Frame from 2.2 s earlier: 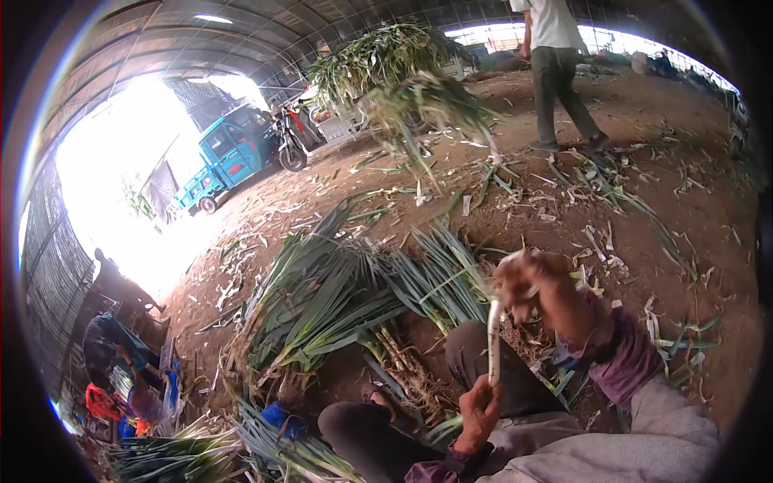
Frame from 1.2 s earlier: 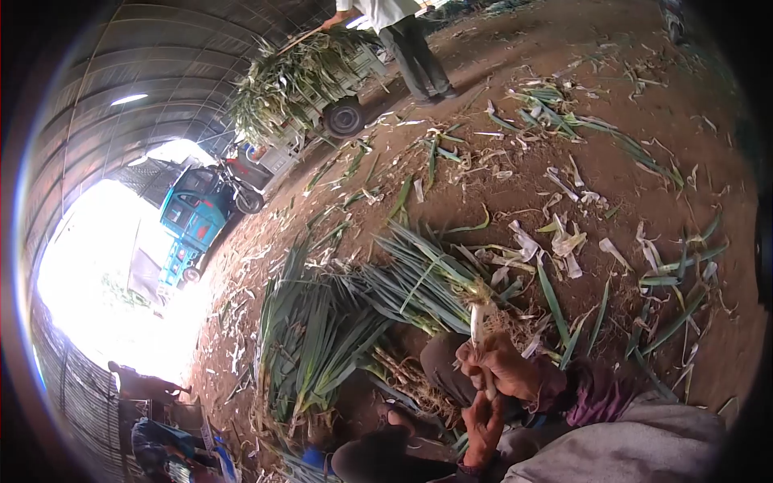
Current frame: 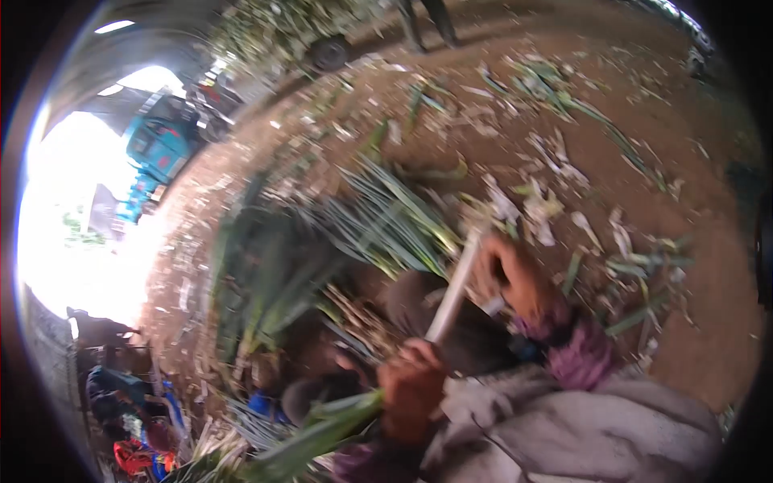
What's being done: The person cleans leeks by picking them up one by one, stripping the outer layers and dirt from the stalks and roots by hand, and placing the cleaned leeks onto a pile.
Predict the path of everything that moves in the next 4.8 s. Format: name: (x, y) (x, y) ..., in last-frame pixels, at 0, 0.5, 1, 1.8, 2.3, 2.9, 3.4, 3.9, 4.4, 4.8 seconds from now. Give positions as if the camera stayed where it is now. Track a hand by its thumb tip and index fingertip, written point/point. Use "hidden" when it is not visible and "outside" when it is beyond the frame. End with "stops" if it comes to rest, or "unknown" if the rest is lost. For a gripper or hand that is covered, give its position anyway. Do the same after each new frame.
slender leek: (429, 344) (392, 366) (395, 381) (406, 363) (397, 362) (411, 356) (378, 388) (391, 384) (392, 388) (367, 397)
left hand: (422, 353)/(407, 355) (395, 373)/(385, 377) (402, 387)/(389, 390) (397, 369)/(380, 361) (398, 369)/(386, 362) (406, 362)/(389, 356) (376, 393)/(366, 384) (386, 392)/(375, 382) (390, 392)/(377, 383) (368, 404)/(360, 400)
right hand: (489, 250)/(494, 269) (530, 210)/(520, 226) (490, 201)/(490, 218) (416, 354)/(420, 361) (413, 352)/(425, 360) (427, 341)/(445, 349) (565, 220)/(563, 228) (420, 323)/(419, 315) (418, 331)/(417, 327) (460, 224)/(462, 220)

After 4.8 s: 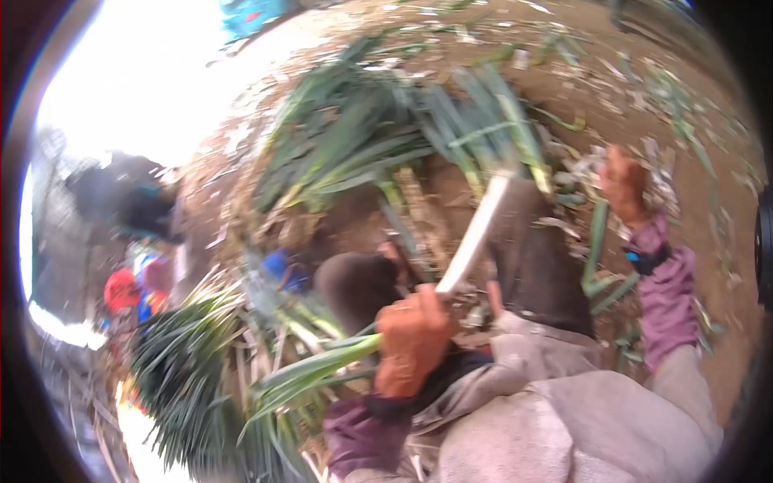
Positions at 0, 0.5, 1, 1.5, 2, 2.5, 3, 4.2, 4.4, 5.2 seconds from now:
slender leek: (437, 297) (440, 295) (449, 300) (434, 305) (430, 317) (439, 315) (458, 312) (516, 295) (505, 308) (478, 320)
left hand: (434, 306)/(428, 297) (434, 301)/(425, 284) (439, 308)/(428, 291) (425, 310)/(415, 294) (426, 319)/(415, 304) (430, 320)/(423, 304) (450, 318)/(444, 301) (491, 289)/(495, 288) (484, 291)/(488, 282) (451, 300)/(453, 306)
right hand: (600, 165)/(605, 163) (530, 208)/(546, 231) (490, 242)/(504, 246) (500, 202)/(521, 211) (583, 118)/(581, 148) (577, 135)/(572, 146) (523, 227)/(513, 246) (539, 250)/(541, 277) (535, 249)/(532, 272) (546, 264)/(534, 277)

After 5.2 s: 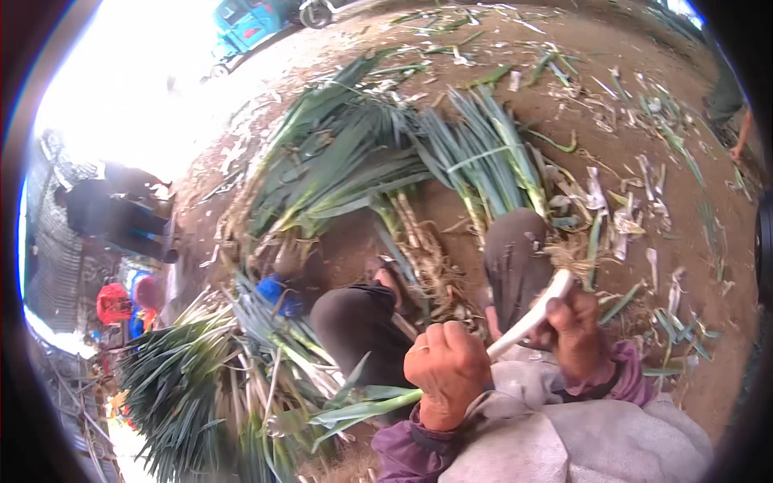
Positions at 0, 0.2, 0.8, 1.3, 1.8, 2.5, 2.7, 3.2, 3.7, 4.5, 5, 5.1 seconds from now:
slender leek: (483, 356) (462, 379) (374, 411) outside hidden hidden hidden hidden hidden hidden hidden hidden
thick leek with bushy roots: (513, 151) (513, 151) (513, 151) (513, 151) (513, 151) (513, 151) (526, 163) (567, 184) (682, 234) (614, 250) (401, 293) (394, 282)
left hand: (456, 336)/(458, 342) (442, 342)/(433, 335) (377, 411)/(364, 405) outside (315, 403)/(307, 395) (368, 278)/(349, 280) (370, 273)/(351, 276) (383, 275)/(368, 270) (522, 265)/(522, 229) (577, 265)/(599, 230) (395, 335)/(389, 312) (414, 330)/(399, 309)
right hand: (550, 301)/(537, 312) (549, 302)/(536, 309) (574, 253)/(565, 262) (528, 278)/(526, 291) (585, 250)/(581, 259) (552, 247)/(558, 246) (534, 235)/(539, 225) (590, 263)/(588, 265) (705, 342)/(693, 335) (666, 271)/(646, 254) (699, 290)/(703, 283) (693, 286)/(698, 278)

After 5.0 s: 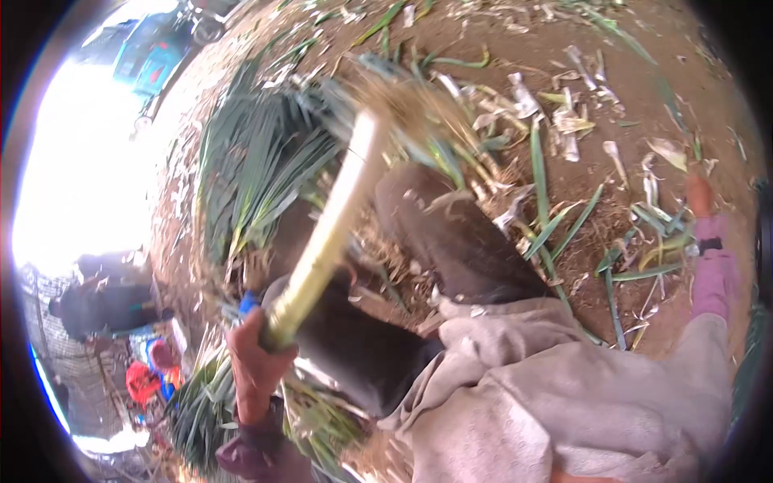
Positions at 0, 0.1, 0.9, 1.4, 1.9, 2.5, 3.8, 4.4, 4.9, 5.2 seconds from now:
thick leek with bushy roots: (296, 296) (280, 291) (396, 279) (408, 264) (384, 290) (403, 287) (469, 262) (501, 290) (407, 314) (403, 333)
long green leek leaf: hidden hidden (416, 332) (446, 333) (569, 189) hidden hidden hidden hidden hidden
green leek leaf with white sheath: hidden hidden hidden hidden hidden hidden (570, 77) (624, 91) (614, 128) (573, 141)
left hand: (296, 338)/(280, 322) (300, 333)/(284, 318) (400, 313)/(393, 294) (407, 294)/(388, 277) (386, 325)/(371, 307) (384, 325)/(361, 299) (457, 285)/(453, 268) (476, 324)/(469, 310) (411, 345)/(390, 335) (417, 344)/(377, 344)
right hand: (675, 178)/(678, 169) (665, 176)/(670, 165) (392, 291)/(395, 293) (436, 268)/(442, 289) (651, 98)/(650, 96) (424, 287)/(425, 262) (569, 96)/(559, 96) (613, 98)/(620, 99) (623, 125)/(622, 127) (535, 182)/(522, 160)

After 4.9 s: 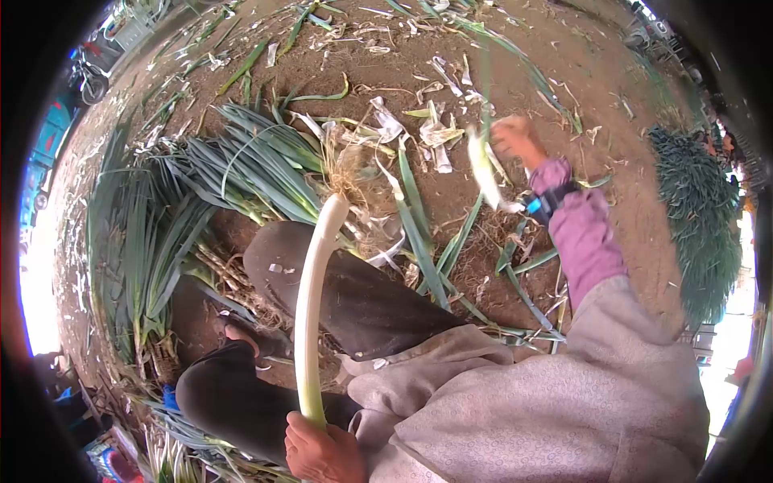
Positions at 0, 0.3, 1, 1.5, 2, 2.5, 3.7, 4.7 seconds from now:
thick leek with bushy roots: (309, 392) (312, 412) (354, 409) (358, 431) (355, 431) (356, 430) (347, 440) (337, 430)
green leek leaf with white sheath: (484, 133) (430, 154) stops
left hand: (327, 416)/(304, 414) (332, 416)/(294, 427) (363, 428)/(334, 410) (341, 442)/(323, 428) (337, 444)/(320, 427) (342, 442)/(324, 426) (356, 461)/(345, 445) (346, 454)/(362, 449)
right hand: (494, 127)/(494, 129) (399, 226)/(384, 199) (379, 251)/(363, 226) (391, 273)/(356, 237) (398, 272)/(367, 245) (404, 275)/(371, 245) (392, 264)/(361, 248) (377, 251)/(352, 242)

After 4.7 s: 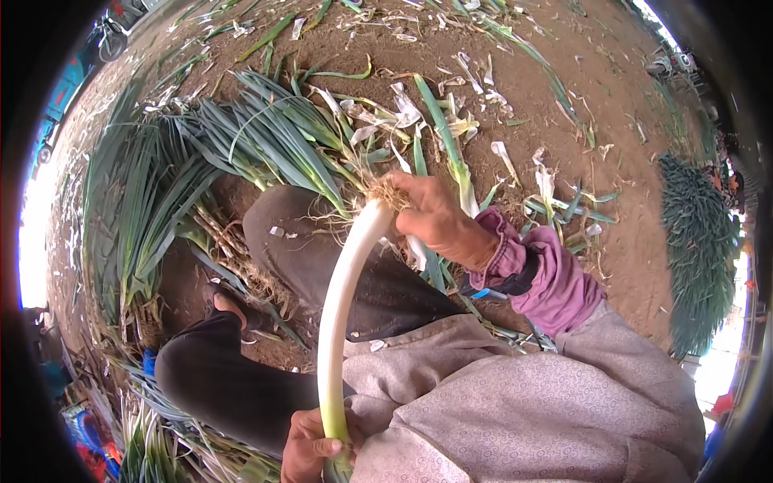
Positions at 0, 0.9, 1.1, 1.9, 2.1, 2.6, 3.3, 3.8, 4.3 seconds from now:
thick leek with bushy roots: (332, 411) (355, 386) (367, 392) (303, 356) (309, 353) (311, 347) (312, 337) (312, 339) (302, 326)
left hand: (339, 439)/(354, 435) (372, 402)/(369, 370) (384, 409)/(390, 383) (291, 378)/(278, 345) (298, 356)/(281, 336) (294, 344)/(283, 337) (295, 336)/(282, 328) (310, 348)/(300, 341) (321, 344)/(302, 337)
right hand: (397, 220)/(372, 208) (414, 218)/(398, 198) (418, 226)/(385, 208) (403, 246)/(396, 242) (396, 241)/(389, 239) (389, 233)/(380, 213) (406, 234)/(383, 218) (400, 210)/(400, 195) (428, 159)/(417, 125)

